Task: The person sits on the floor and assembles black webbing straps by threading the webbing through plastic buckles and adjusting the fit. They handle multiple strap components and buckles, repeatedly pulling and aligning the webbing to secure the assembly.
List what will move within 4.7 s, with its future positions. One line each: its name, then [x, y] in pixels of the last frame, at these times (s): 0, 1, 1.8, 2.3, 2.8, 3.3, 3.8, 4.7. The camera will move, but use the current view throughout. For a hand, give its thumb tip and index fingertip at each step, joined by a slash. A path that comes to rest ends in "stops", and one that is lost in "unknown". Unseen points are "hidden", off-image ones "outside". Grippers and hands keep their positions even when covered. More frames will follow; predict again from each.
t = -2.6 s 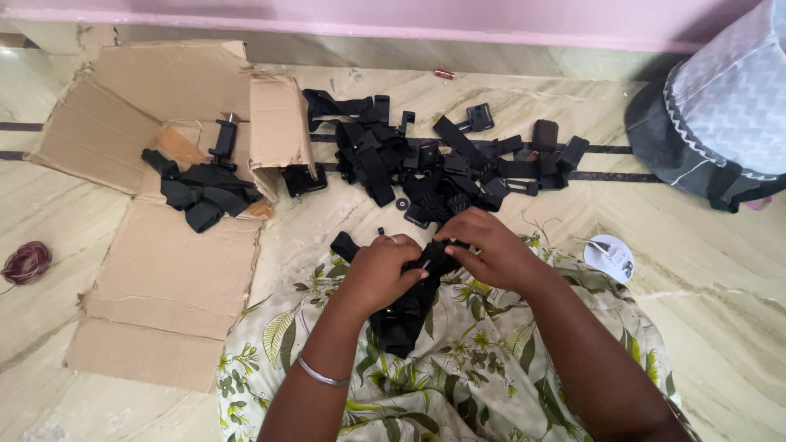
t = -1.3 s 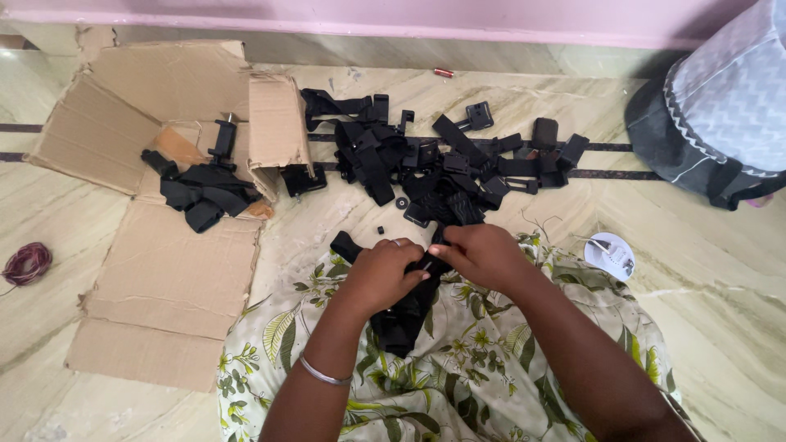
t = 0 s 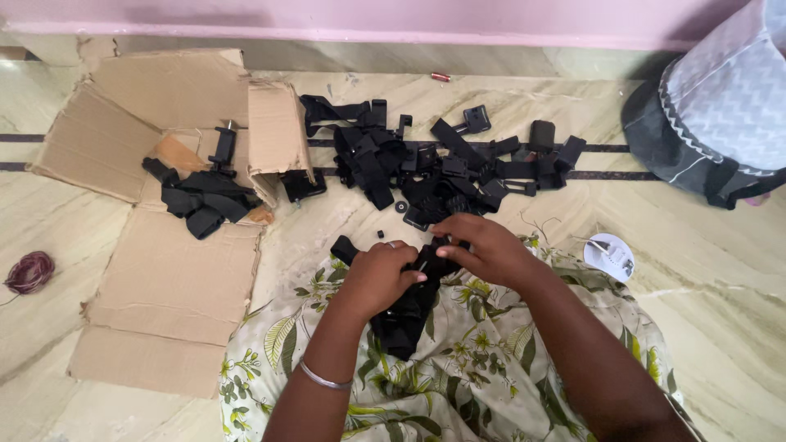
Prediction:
right hand: [441, 252]/[436, 235] [433, 248]/[446, 245] [444, 242]/[436, 231] [433, 245]/[440, 244] [433, 256]/[437, 247] [435, 258]/[438, 247] [432, 259]/[440, 250] [431, 260]/[439, 254]

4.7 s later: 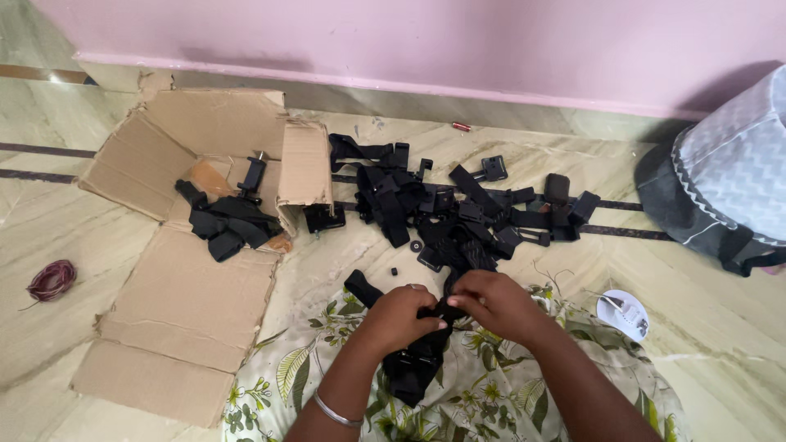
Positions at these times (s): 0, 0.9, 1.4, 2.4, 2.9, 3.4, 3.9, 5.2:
right hand: [449, 302]/[456, 296] [463, 308]/[453, 297] [461, 315]/[451, 300] [446, 299]/[458, 302] [450, 307]/[461, 305] [458, 314]/[457, 303] [462, 316]/[460, 303] [448, 309]/[455, 303]

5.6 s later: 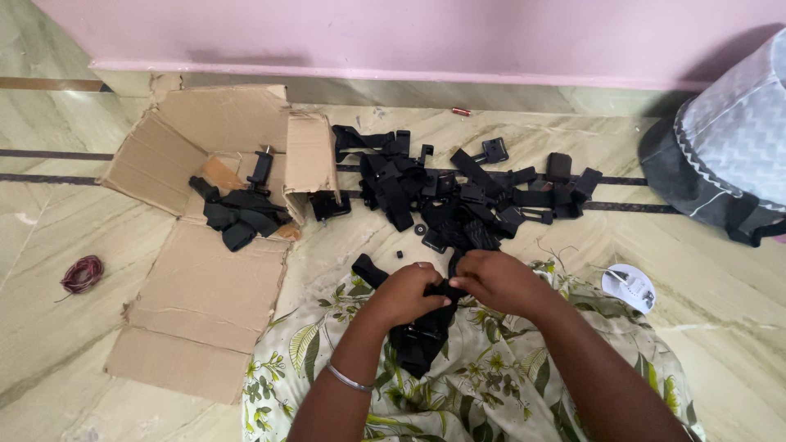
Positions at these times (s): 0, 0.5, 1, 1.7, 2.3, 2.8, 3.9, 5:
right hand: [453, 285]/[459, 280] [460, 289]/[456, 273] [462, 290]/[453, 272] [449, 285]/[456, 279] [448, 280]/[452, 275] [448, 286]/[443, 274] [452, 287]/[459, 280] [455, 296]/[462, 284]

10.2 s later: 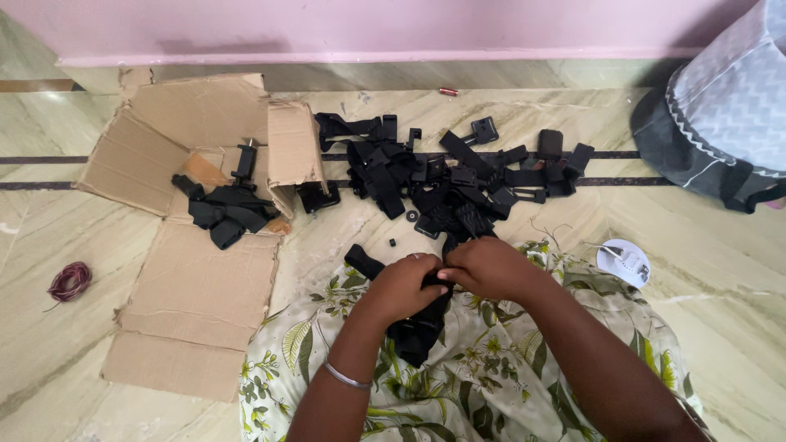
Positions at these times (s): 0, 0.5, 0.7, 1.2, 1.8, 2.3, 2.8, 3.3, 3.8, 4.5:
black webbing strap with plastic buckle: [431, 309] [432, 307] [433, 307] [434, 306] [436, 302] [435, 271] [437, 280] [439, 282] [436, 276] [432, 266]
left hand: [444, 291]/[439, 274] [442, 289]/[434, 276] [447, 284]/[437, 272] [444, 285]/[432, 276] [445, 281]/[438, 267] [457, 285]/[447, 240] [458, 293]/[443, 276] [450, 295]/[439, 280] [448, 287]/[432, 272] [439, 276]/[419, 266]
right hand: [444, 279]/[454, 273] [445, 275]/[456, 269] [448, 283]/[443, 264] [440, 278]/[452, 270] [442, 271]/[453, 263] [445, 269]/[463, 262] [445, 272]/[468, 269] [444, 271]/[463, 267] [439, 259]/[461, 263] [438, 249]/[450, 261]

